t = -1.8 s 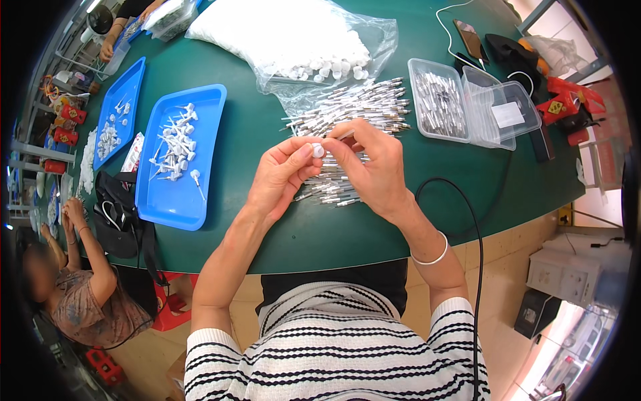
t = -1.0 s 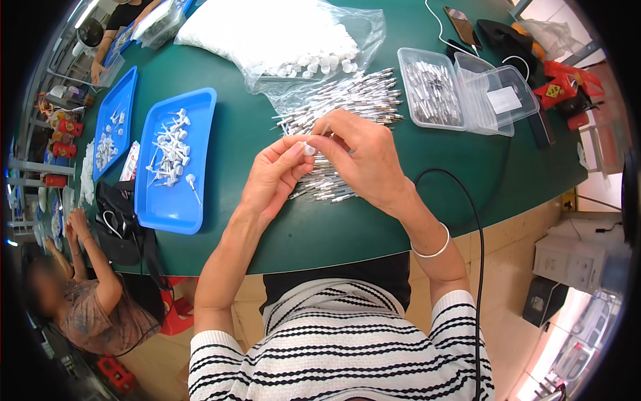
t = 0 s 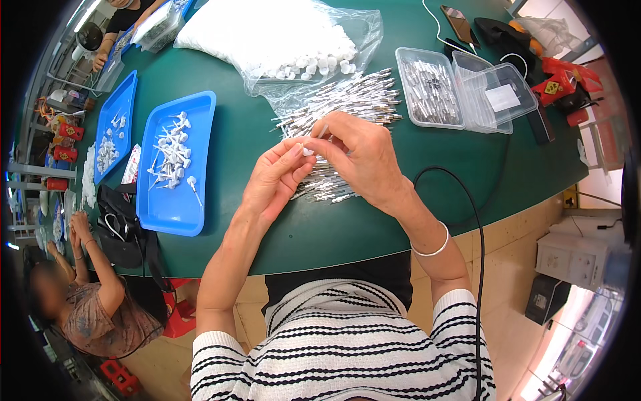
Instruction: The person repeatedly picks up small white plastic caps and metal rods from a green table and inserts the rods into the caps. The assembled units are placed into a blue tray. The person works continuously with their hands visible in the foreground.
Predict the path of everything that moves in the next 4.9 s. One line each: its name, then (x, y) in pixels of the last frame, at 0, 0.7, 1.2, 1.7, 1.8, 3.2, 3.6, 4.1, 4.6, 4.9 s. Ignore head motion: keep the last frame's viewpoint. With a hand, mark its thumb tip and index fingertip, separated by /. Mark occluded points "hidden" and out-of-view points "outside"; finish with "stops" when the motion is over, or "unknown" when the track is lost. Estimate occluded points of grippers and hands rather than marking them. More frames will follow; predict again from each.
white plastic cap with metal rod: (307, 151) (309, 153) (310, 154) (309, 154) (310, 155) (325, 133) (319, 136) (309, 152) (308, 154) (306, 157)
right hand: (313, 141)/(320, 137) (310, 144)/(327, 141) (311, 146)/(327, 142) (312, 144)/(326, 142) (311, 145)/(324, 142) (333, 136)/(335, 141) (329, 141)/(329, 144) (318, 154)/(315, 158) (315, 151)/(303, 146) (314, 155)/(306, 155)

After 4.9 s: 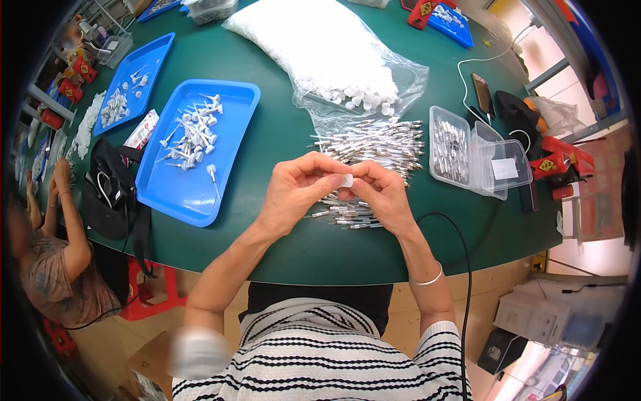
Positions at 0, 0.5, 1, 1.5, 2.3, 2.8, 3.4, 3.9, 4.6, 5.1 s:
white plastic cap with metal rod: (347, 180) (348, 179) (354, 182) (362, 173) (361, 176) (361, 179) (361, 180) (345, 166) (349, 166) (345, 171)
left hand: (338, 177)/(346, 171) (342, 177)/(345, 172) (345, 181)/(349, 176) (353, 173)/(354, 172) (353, 178)/(355, 174) (353, 179)/(355, 177) (351, 179)/(355, 177) (334, 169)/(332, 160) (337, 172)/(337, 167) (333, 167)/(336, 167)
right hand: (351, 181)/(343, 178) (355, 180)/(348, 181) (361, 186)/(359, 185) (366, 174)/(361, 180) (364, 178)/(364, 187) (363, 179)/(366, 189) (363, 182)/(362, 188) (354, 173)/(352, 168) stops

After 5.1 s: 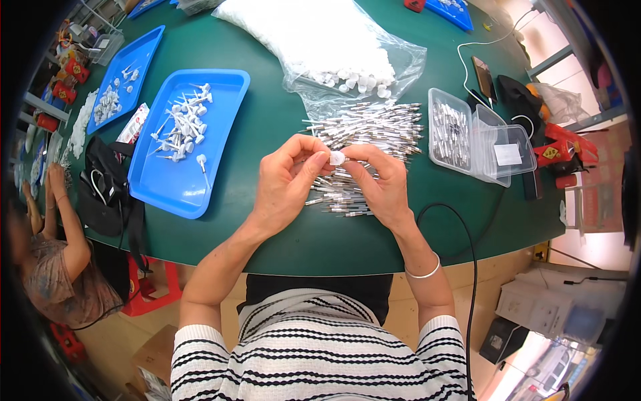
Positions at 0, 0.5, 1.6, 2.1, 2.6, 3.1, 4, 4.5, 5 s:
left hand: (323, 153)/(327, 154) (323, 150)/(322, 150) (319, 149)/(320, 152) (321, 152)/(324, 155) (326, 160)/(325, 162) (321, 145)/(327, 160) (185, 138)/(178, 142) (196, 186)/(186, 184) (206, 164)/(204, 153)
right hand: (346, 164)/(345, 155) (345, 166)/(344, 156) (349, 165)/(346, 156) (346, 166)/(348, 158) (346, 167)/(345, 158) (345, 168)/(344, 159) (421, 179)/(418, 166) (414, 211)/(415, 206) (399, 216)/(400, 214)

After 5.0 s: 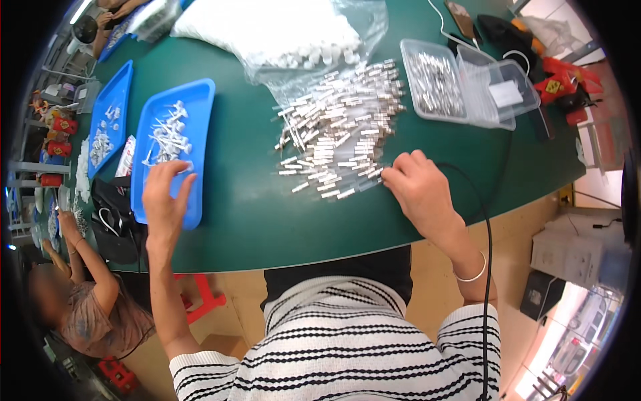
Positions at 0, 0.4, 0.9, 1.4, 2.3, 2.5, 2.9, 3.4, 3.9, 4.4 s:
metal rod with clear sleeve: (373, 182) (412, 159) (423, 115) (333, 154) (350, 205) stops
white plastic cap: hidden (303, 60) (309, 78) (319, 145) (335, 164) (338, 168) (327, 154) (322, 140) (312, 138) (305, 141)
metal rod with wire tips: hidden hidden hidden hidden (380, 205) (367, 168) (347, 156) (355, 134) (340, 142) (331, 146)
left hand: (192, 175)/(186, 166) (305, 68)/(301, 65) (310, 83)/(306, 78) (321, 150)/(324, 137) (329, 169)/(337, 161) (339, 178)/(343, 163) (319, 155)/(324, 152) (315, 143)/(326, 143) (303, 140)/(311, 140) (297, 145)/(304, 144)
right hand: (397, 183)/(396, 180) (419, 172)/(424, 166) (424, 108)/(420, 111) (341, 125)/(339, 120) (390, 205)/(391, 197) (375, 174)/(375, 170) (347, 178)/(339, 149) (343, 144)/(339, 131) (330, 145)/(326, 134) (323, 151)/(319, 136)

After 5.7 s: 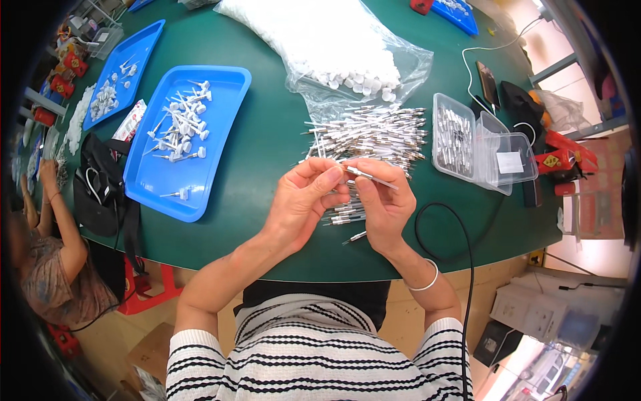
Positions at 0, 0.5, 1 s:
left hand: (332, 171)/(338, 168) (331, 171)/(338, 170) (334, 172)/(342, 154)

